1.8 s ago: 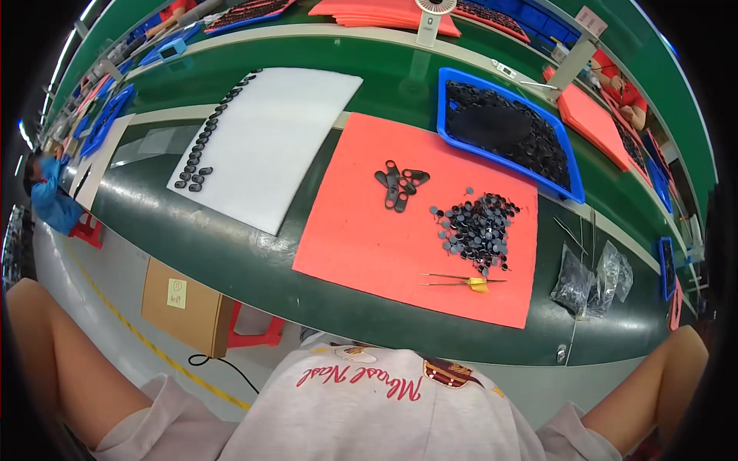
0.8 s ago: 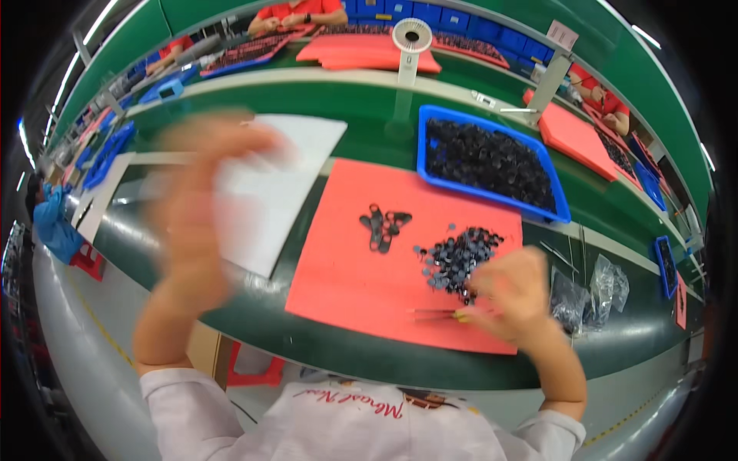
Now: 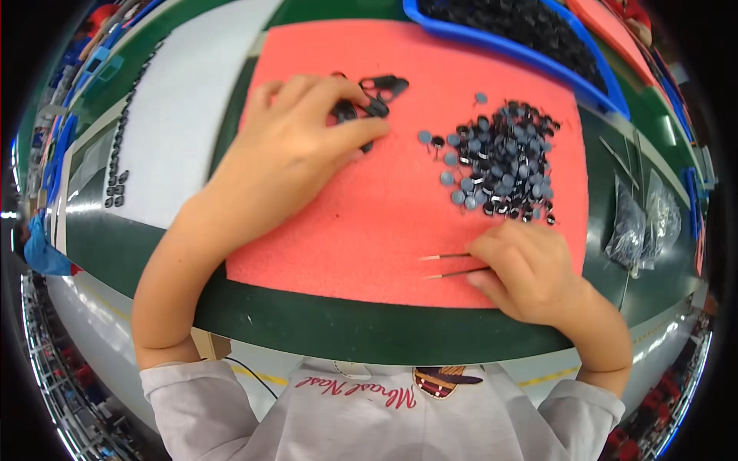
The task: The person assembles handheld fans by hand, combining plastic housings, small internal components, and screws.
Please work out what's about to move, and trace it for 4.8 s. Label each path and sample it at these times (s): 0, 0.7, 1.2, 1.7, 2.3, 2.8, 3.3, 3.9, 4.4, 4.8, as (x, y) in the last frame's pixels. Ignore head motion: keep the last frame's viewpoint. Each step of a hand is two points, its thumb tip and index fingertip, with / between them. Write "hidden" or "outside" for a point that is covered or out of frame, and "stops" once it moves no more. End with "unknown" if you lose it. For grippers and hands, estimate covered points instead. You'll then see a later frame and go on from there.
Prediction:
metal tweezers: (467, 264) (467, 271) (475, 275) (472, 286) (461, 315) (426, 330) (478, 258) (485, 248) (491, 250) (497, 241)
black oval plastic housing with hole: (367, 138) (431, 177) (413, 191) (413, 191) (413, 239) (425, 244) (435, 249) stops
left hand: (340, 150)/(371, 126) (419, 158)/(453, 144) (396, 200)/(420, 163) (387, 251)/(441, 205) (394, 251)/(411, 215) (439, 217)/(445, 188) (389, 207)/(411, 205) (405, 221)/(422, 215) (401, 224)/(417, 216) (390, 214)/(410, 212)
right hand: (472, 280)/(476, 250) (470, 280)/(474, 245) (471, 282)/(474, 248) (472, 287)/(475, 252) (470, 298)/(478, 267) (456, 315)/(473, 285) (476, 267)/(495, 233) (486, 249)/(496, 224) stops

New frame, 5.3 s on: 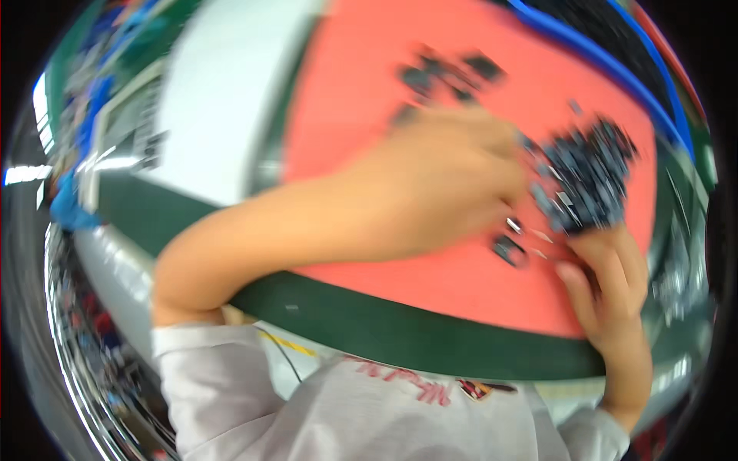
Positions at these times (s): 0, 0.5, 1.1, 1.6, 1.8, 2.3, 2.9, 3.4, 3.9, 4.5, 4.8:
metal tweezers: (563, 250) (576, 250) (567, 261) (542, 273) (542, 272) (557, 280) hidden hidden (533, 309) (520, 308) (522, 304)
small round gray-black disc: (513, 225) (537, 221) (542, 236) (517, 251) (509, 262) (513, 258) (525, 309) hidden hidden hidden hidden
left hand: (494, 212)/(501, 202) (511, 216)/(506, 200) (519, 239)/(512, 228) (478, 250)/(469, 241) (471, 258)/(465, 249) (486, 259)/(477, 246) (501, 315)/(504, 303) (494, 326)/(495, 310) (483, 257)/(504, 235) (496, 268)/(506, 242) (496, 271)/(506, 248)
right hand: (561, 267)/(577, 244) (577, 258)/(584, 237) (565, 276)/(581, 255) (541, 290)/(565, 260) (540, 287)/(565, 259) (549, 291)/(572, 271) (527, 320)/(550, 308) (524, 333)/(526, 326) (547, 310)/(556, 296) (534, 289)/(539, 283) (534, 287)/(540, 277)

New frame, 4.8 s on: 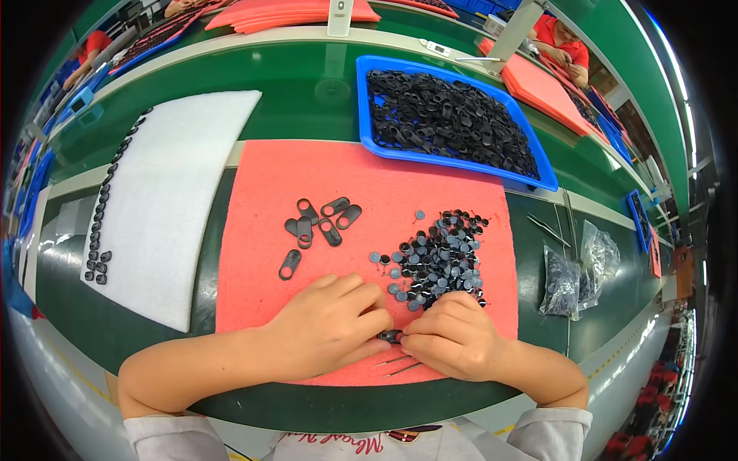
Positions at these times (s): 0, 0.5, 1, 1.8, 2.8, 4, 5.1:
white handheld fan: (340, 6) (340, 6) (347, 0) outside (272, 226) (314, 181) (292, 230)
left hand: (379, 347)/(380, 330) (373, 264)/(362, 234) (351, 30)/(315, 20) (348, 11)/(343, 5) (260, 276)/(312, 238) (331, 262)/(308, 204) (328, 283)/(320, 241)
right hand: (413, 349)/(412, 341) (414, 358)/(406, 352) (425, 363)/(414, 355) (422, 364)/(415, 353) (427, 316)/(430, 318) (428, 322)/(431, 320) (427, 324)/(429, 325)

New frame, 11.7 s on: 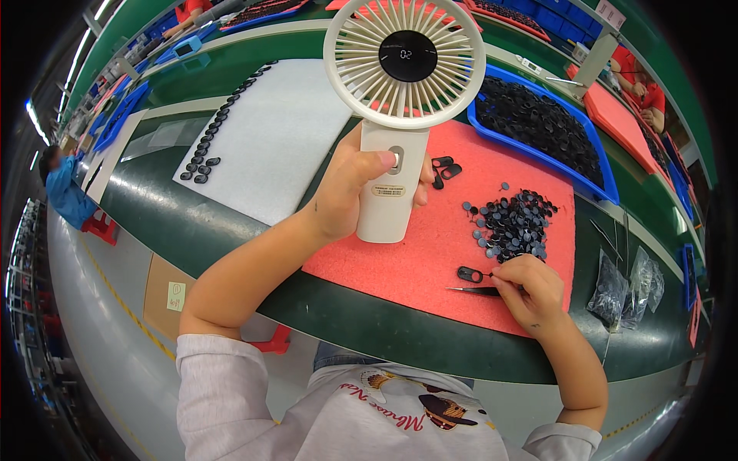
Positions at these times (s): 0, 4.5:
left hand: (389, 162)/(418, 137) (405, 164)/(422, 140)

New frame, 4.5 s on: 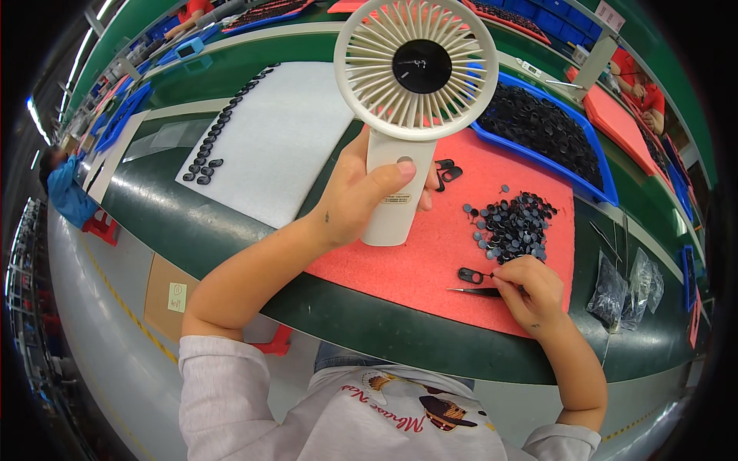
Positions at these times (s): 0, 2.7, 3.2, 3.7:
white handheld fan: (406, 124) (412, 129) (418, 129) (420, 135)
left hand: (406, 166)/(423, 143) (420, 177)/(431, 155) (423, 181)/(433, 161) (423, 182)/(434, 164)

